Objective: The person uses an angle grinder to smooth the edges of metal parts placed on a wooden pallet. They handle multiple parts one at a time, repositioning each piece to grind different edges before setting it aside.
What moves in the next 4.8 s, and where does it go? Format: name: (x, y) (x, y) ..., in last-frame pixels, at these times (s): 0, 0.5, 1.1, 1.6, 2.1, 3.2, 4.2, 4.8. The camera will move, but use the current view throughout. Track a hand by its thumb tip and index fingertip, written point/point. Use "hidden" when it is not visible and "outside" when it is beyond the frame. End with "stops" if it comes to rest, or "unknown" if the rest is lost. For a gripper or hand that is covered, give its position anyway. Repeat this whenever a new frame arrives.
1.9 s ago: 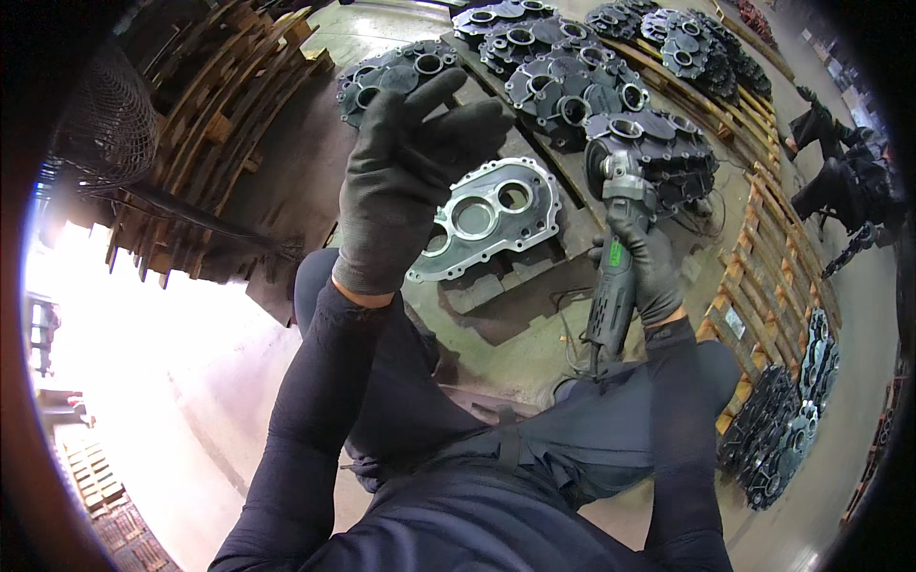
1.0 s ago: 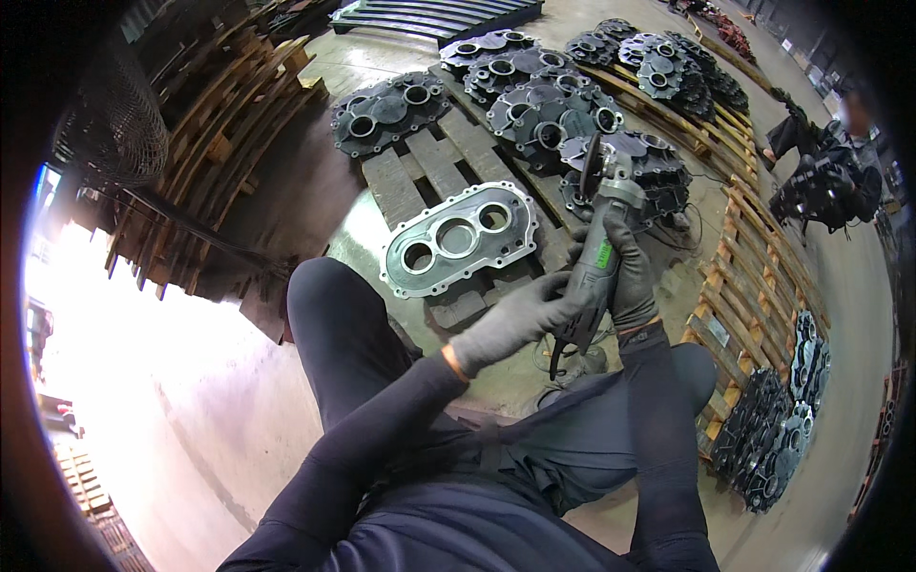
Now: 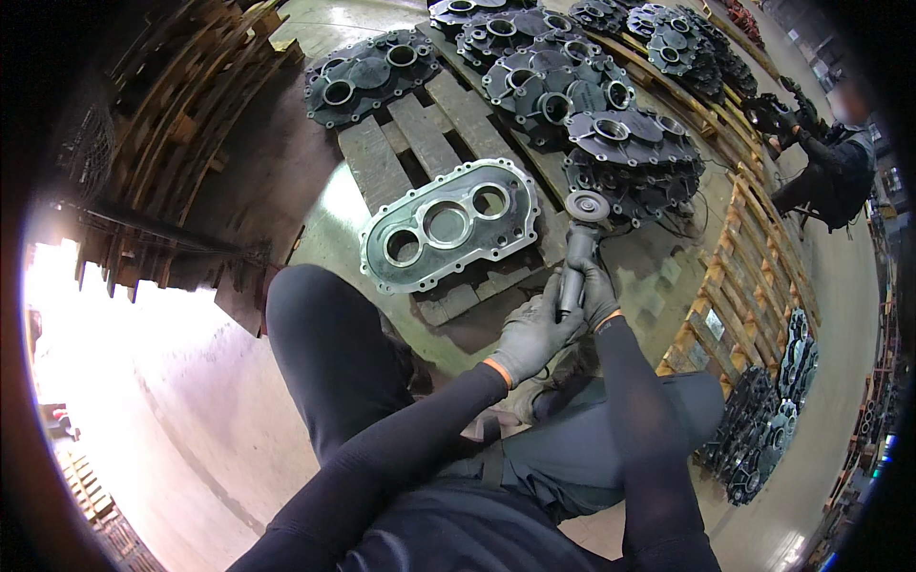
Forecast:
grey angle grinder with green label: (580, 250) (561, 238) (569, 232) (562, 232) (561, 229) (578, 376) (565, 351) (696, 328)
left hand: (578, 316)/(557, 277) (551, 322)/(539, 294) (536, 293)/(520, 288) (529, 297)/(515, 290) (523, 277)/(519, 279) (470, 244)/(468, 220) (499, 258)/(512, 262) (626, 375)/(613, 326)
right hand: (572, 260)/(564, 262) (552, 243)/(549, 245) (546, 275)/(578, 259) (548, 279)/(581, 255) (549, 271)/(582, 251) (441, 342)/(456, 341) (570, 330)/(573, 340) (702, 317)/(706, 308)

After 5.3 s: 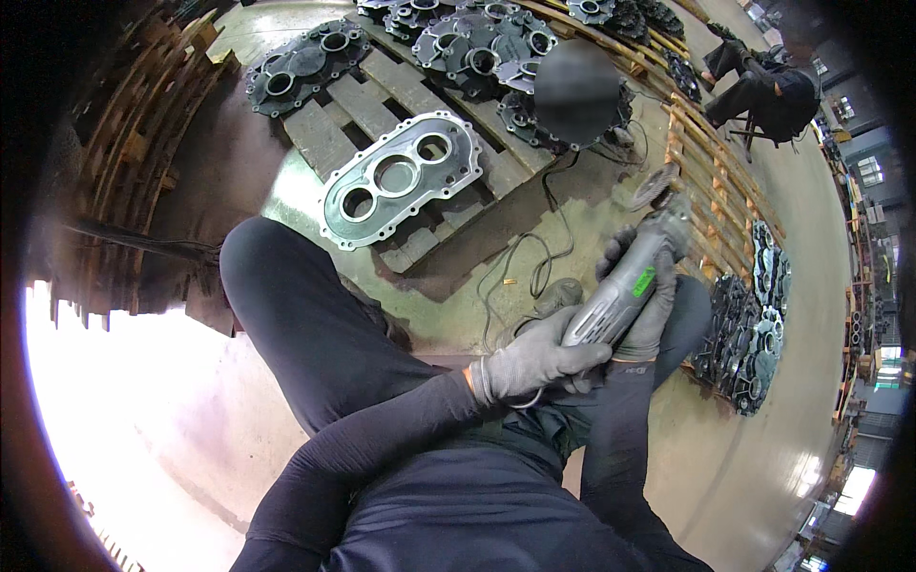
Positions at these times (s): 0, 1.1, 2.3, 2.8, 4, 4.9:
grey angle grinder with green label: (634, 277) (580, 259) (504, 189) (492, 132) (417, 136) (360, 162)
left hand: (610, 354)/(603, 325) (559, 335)/(530, 268) (518, 245)/(477, 241) (367, 20)/(363, 34) (249, 24)/(260, 41) (210, 45)/(224, 59)
right hand: (669, 248)/(633, 231) (593, 227)/(573, 222) (500, 172)/(500, 180) (476, 116)/(482, 129) (395, 127)/(410, 130) (336, 151)/(350, 153)

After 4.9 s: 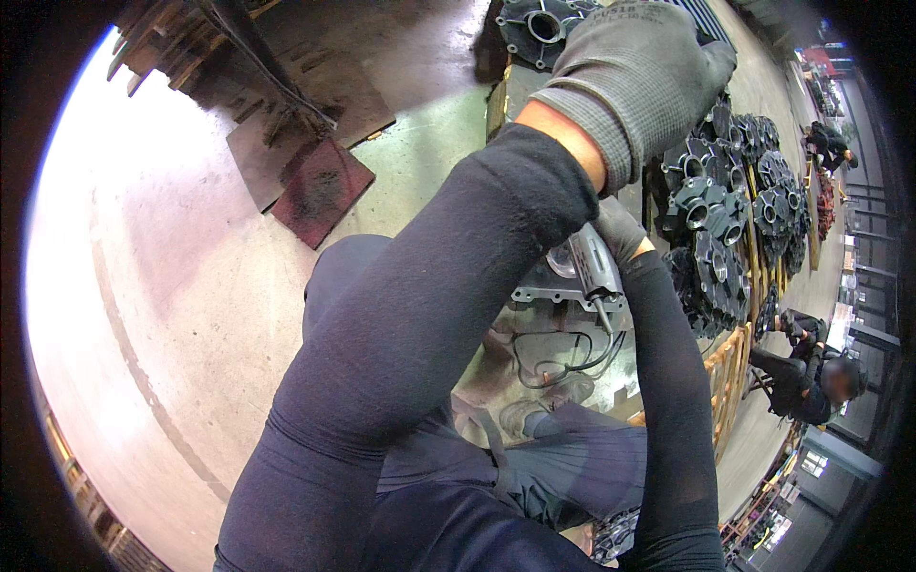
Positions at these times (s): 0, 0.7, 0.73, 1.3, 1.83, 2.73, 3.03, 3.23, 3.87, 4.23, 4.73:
grey angle grinder with green label: (588, 255) (570, 244) (570, 246) (549, 265) (540, 289) (539, 340) (556, 344) (575, 348) (598, 352) (620, 354) (649, 344)
left hand: (732, 52)/(673, 43) (718, 26)/(659, 45) (716, 29)/(659, 48) (701, 19)/(642, 39) (707, 36)/(657, 33) (765, 125)/(714, 120) (778, 180)/(737, 150) (773, 204)/(743, 176) (764, 241)/(744, 210) (744, 240)/(730, 210) (741, 244)/(731, 205)
right hand: (565, 196)/(562, 195) (533, 197)/(539, 199) (532, 199)/(540, 200) (505, 219)/(509, 214) (488, 273)/(506, 254) (540, 359)/(548, 312) (560, 364)/(569, 319) (575, 367)/(587, 320) (602, 365)/(609, 332) (615, 374)/(633, 337) (653, 329)/(652, 321)

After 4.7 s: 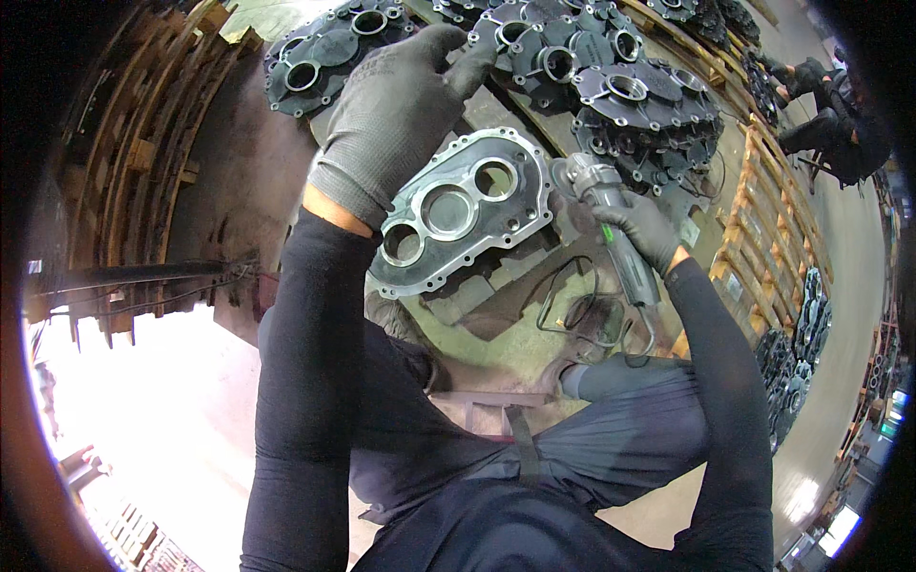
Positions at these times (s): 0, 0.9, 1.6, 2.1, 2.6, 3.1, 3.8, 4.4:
grey angle grinder with green label: (613, 229) (611, 215) (609, 258) (606, 273) (579, 302) (541, 323) (534, 324) (538, 304)
left hand: (486, 62)/(457, 44) (495, 69)/(463, 52) (495, 61)/(465, 42) (494, 55)/(464, 42) (484, 54)/(451, 42) (467, 58)/(439, 46) (455, 71)/(428, 64) (461, 85)/(437, 77)
right hand: (596, 212)/(601, 202) (600, 190)/(593, 200) (603, 233)/(592, 239) (601, 251)/(590, 256) (579, 275)/(562, 284) (543, 308)/(530, 312) (532, 310)/(530, 302) (527, 322)/(551, 280)

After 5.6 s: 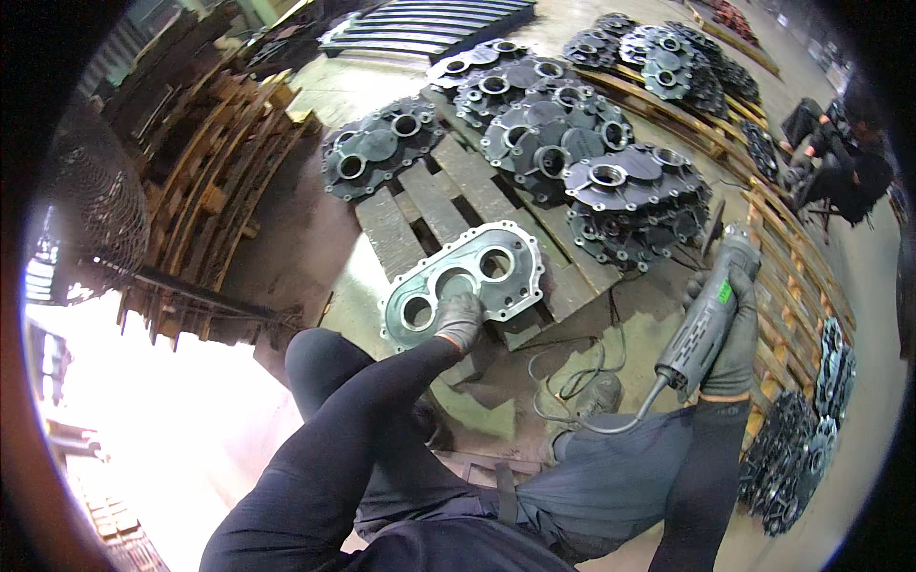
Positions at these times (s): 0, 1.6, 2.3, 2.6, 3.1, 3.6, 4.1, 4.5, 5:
grey angle grinder with green label: (711, 309) (641, 254) (658, 301) (688, 308) (550, 309) (495, 326) (507, 279) (487, 284) (430, 238)
metal cover plate with three bores: (459, 286) (398, 139) (383, 157) stops
dark metal cover plate with two ring bosses: (777, 446) (777, 446) (777, 446) (777, 446) (776, 436) (769, 425) (739, 537) (675, 562) (656, 545)
left hand: (479, 314)/(468, 305) (386, 132)/(397, 125) (624, 311)/(628, 325) (666, 363)/(649, 321) (548, 363)/(532, 342) (497, 364)/(487, 353) (498, 340)/(485, 318) (474, 347)/(472, 314) (435, 286)/(444, 276)
right hand: (735, 269)/(706, 269) (650, 229)/(631, 239) (663, 267)/(671, 250) (721, 326)/(702, 287) (750, 457)/(779, 465) (740, 453)/(764, 453) (757, 521)/(754, 516) (702, 555)/(697, 546) (673, 550)/(671, 548)

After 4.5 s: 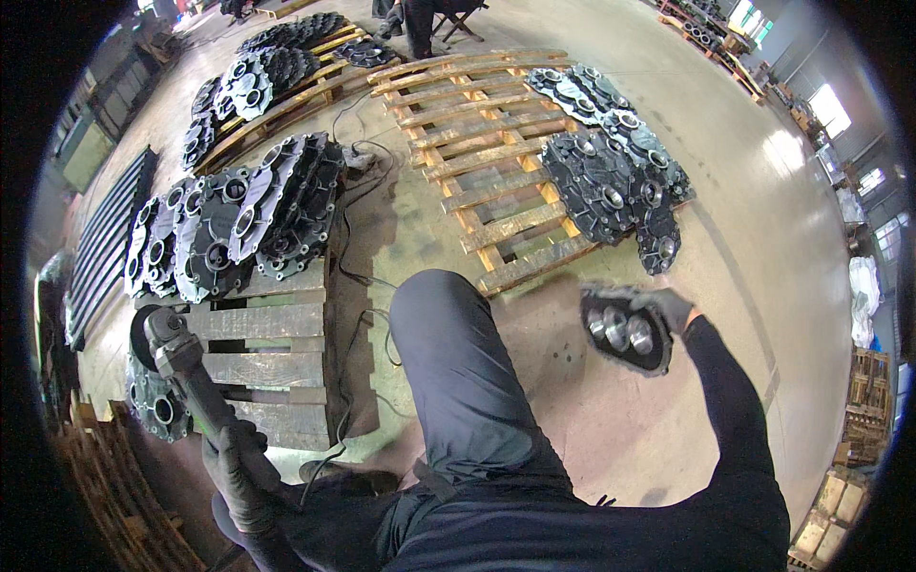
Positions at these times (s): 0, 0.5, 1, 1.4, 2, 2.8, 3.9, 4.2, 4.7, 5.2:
grey angle grinder with green label: (200, 393) (151, 410) (160, 445) (149, 471) (161, 495) (161, 489) (276, 280) (284, 302) (314, 284) (331, 297)
dark metal cover plate with two ring bosses: (625, 330) (579, 350) (373, 277) (205, 396) (247, 391) (274, 392) (270, 385) (277, 381) (274, 397) (234, 417)
left hand: (227, 432)/(227, 414) (169, 429)/(183, 417) (174, 459)/(186, 445) (159, 475)/(171, 469) (160, 496)/(177, 485) (165, 491)/(180, 484) (262, 412)/(257, 411) (272, 421)/(269, 419) (282, 431)/(280, 437) (208, 395)/(208, 405)
right hand: (632, 300)/(623, 301) (594, 335)/(594, 335) (373, 269)/(385, 256) (212, 384)/(209, 365) (280, 363)/(264, 371) (341, 371)/(302, 381) (251, 258)/(261, 273) (260, 286)/(268, 290) (292, 283)/(297, 274) (323, 317)/(328, 291)

